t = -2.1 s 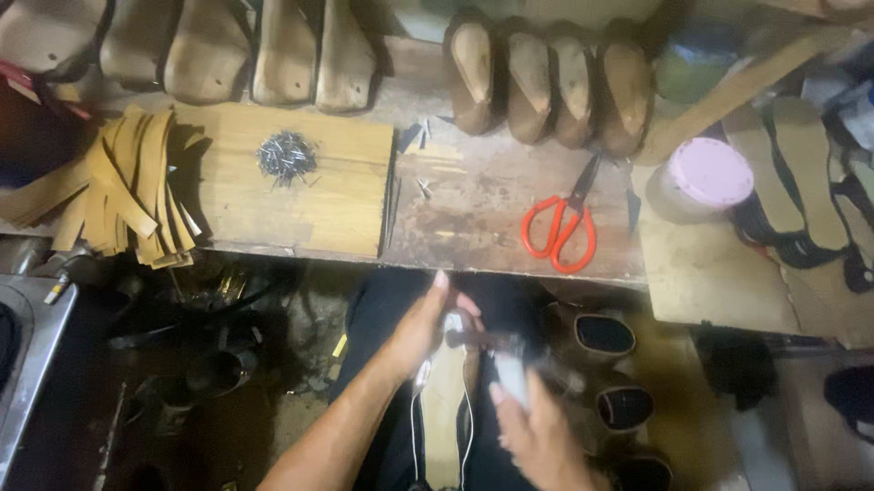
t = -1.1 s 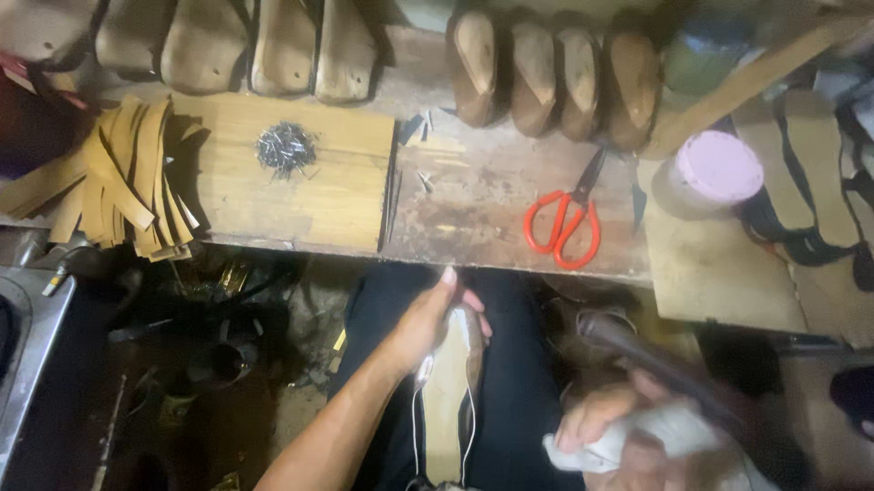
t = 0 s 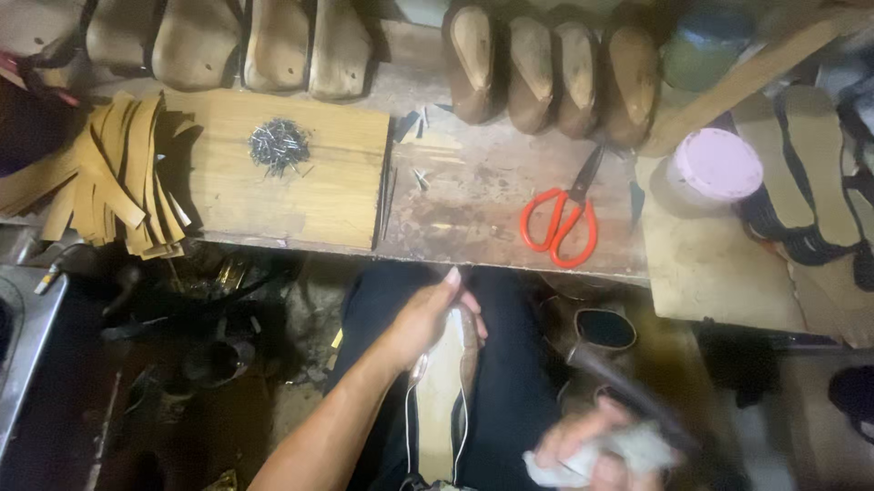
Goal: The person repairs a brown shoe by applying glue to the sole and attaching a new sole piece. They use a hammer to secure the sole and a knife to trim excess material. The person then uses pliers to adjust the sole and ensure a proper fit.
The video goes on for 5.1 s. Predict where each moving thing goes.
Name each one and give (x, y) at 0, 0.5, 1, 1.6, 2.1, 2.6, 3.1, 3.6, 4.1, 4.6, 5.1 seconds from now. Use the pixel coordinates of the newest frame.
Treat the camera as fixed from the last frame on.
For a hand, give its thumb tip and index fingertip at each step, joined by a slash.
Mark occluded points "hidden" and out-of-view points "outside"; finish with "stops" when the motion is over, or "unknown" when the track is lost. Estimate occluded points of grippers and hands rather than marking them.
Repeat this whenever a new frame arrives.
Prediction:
brown shoe on a wooden last: (440, 396) (440, 395) (440, 397) (446, 407) (442, 448) (415, 432) (398, 426) (407, 424) (404, 428) (453, 426) (468, 424)
hammer with white wrapped handle: (617, 443) (535, 396) (585, 431) (563, 417) (637, 482) (510, 453) (595, 400) (738, 312) (749, 333) stops
left hand: (453, 273)/(475, 315) (457, 273)/(478, 313) (456, 276)/(476, 315) (445, 295)/(479, 326) (426, 361)/(464, 389) (377, 343)/(419, 361) (347, 332)/(399, 359) (355, 329)/(406, 351) (352, 324)/(405, 344) (369, 315)/(426, 338) (407, 331)/(462, 324)
right hand: (590, 440)/(580, 384) (521, 407)/(520, 386) (547, 416)/(547, 377) (549, 422)/(551, 388) (593, 477)/(587, 413) (499, 466)/(498, 419) (572, 398)/(571, 381) (693, 323)/(706, 292) outside (503, 445)/(501, 419) (516, 475)/(515, 435)

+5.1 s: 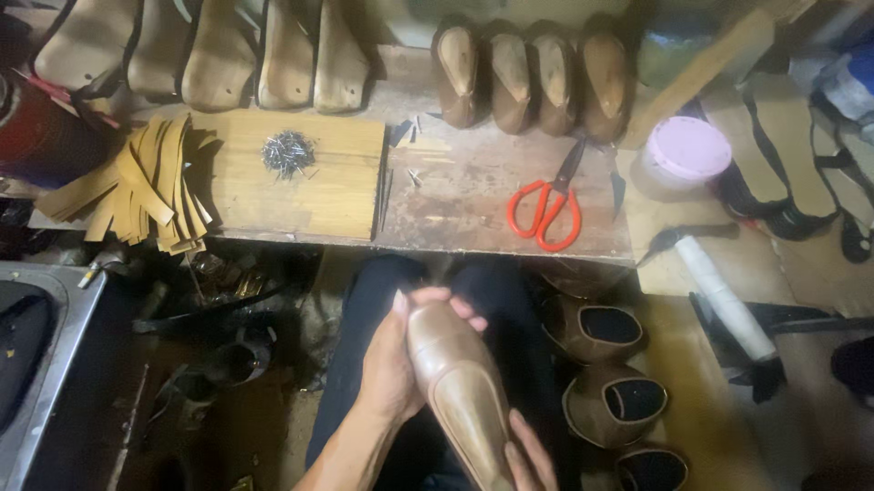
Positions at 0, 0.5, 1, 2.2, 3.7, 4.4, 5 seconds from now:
brown shoe on a wooden last: (462, 393) (446, 407) (460, 422) (474, 436) (476, 423) (449, 406) (458, 415)
pliers with white wrapped handles: hidden hidden outside outside outside (501, 476) (549, 415)
left hand: (397, 296)/(448, 293) (408, 304)/(444, 314) (460, 442)/(462, 339) (472, 386)/(482, 341) (497, 384)/(494, 328) (453, 351)/(440, 309) (462, 386)/(455, 314)
right hand: (514, 451)/(513, 413) outside/(480, 470) (465, 402)/(476, 337) (507, 383)/(502, 357) (519, 371)/(513, 352) (500, 484)/(504, 436) (548, 461)/(534, 417)

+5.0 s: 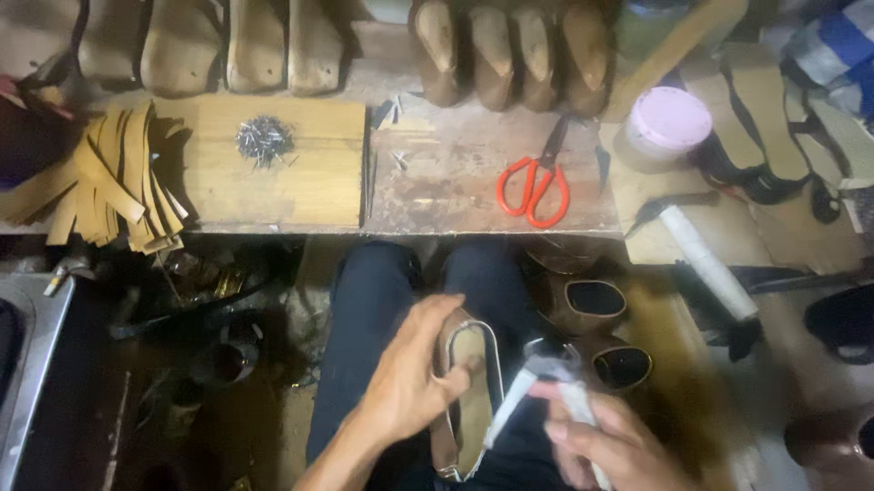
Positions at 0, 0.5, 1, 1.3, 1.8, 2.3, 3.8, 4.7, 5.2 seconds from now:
brown shoe on a wooden last: (464, 396) (495, 405) (456, 387) (449, 383) (430, 377) (474, 384) (477, 395) (493, 403) (484, 400)
pliers with white wrapped handles: (549, 389) (556, 401) (540, 384) (494, 279) (417, 242) (540, 372) (552, 374) (561, 411) (515, 413)
left hand: (466, 367)/(455, 296) (503, 384)/(501, 308) (456, 341)/(441, 286) (446, 338)/(431, 287) (423, 339)/(405, 286) (477, 377)/(468, 301) (490, 372)/(491, 302) (489, 379)/(496, 328) (474, 369)/(482, 325)
right hand: (553, 433)/(535, 392) (556, 419)/(545, 420) (538, 403)/(527, 371) (512, 294)/(508, 286) (425, 259)/(442, 266) (546, 390)/(531, 390) (556, 386)/(538, 351) (572, 411)/(540, 403) (507, 415)/(495, 428)

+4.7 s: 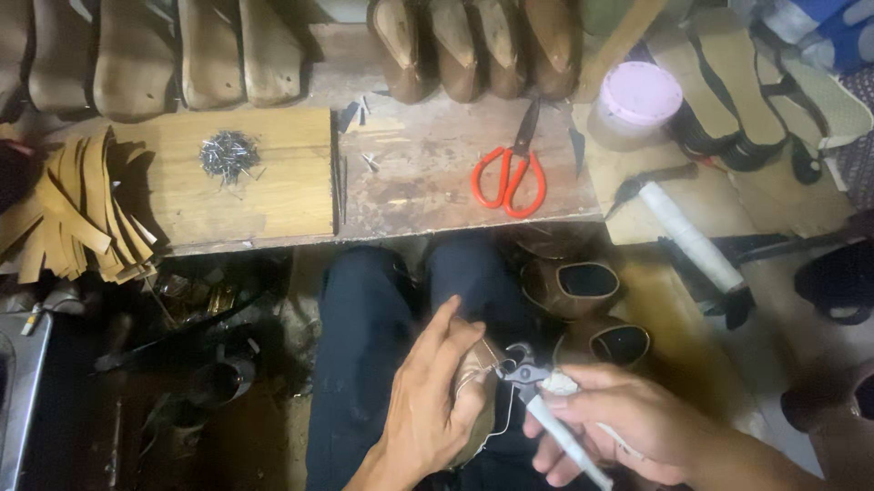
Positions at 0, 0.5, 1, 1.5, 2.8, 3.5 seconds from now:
brown shoe on a wooden last: (475, 402) (468, 399) (475, 400) (469, 390) (207, 372) outside
pliers with white wrapped handles: (549, 402) (506, 407) (529, 402) (532, 392) (483, 353) (475, 339)
left hand: (470, 378)/(472, 326) (456, 369)/(461, 324) (475, 391)/(478, 324) (480, 394)/(475, 321) (236, 467)/(221, 422) outside
right hand: (557, 401)/(527, 396) (495, 411)/(486, 425) (533, 418)/(507, 393) (519, 412)/(508, 372) (472, 357)/(460, 356) (448, 343)/(448, 335)

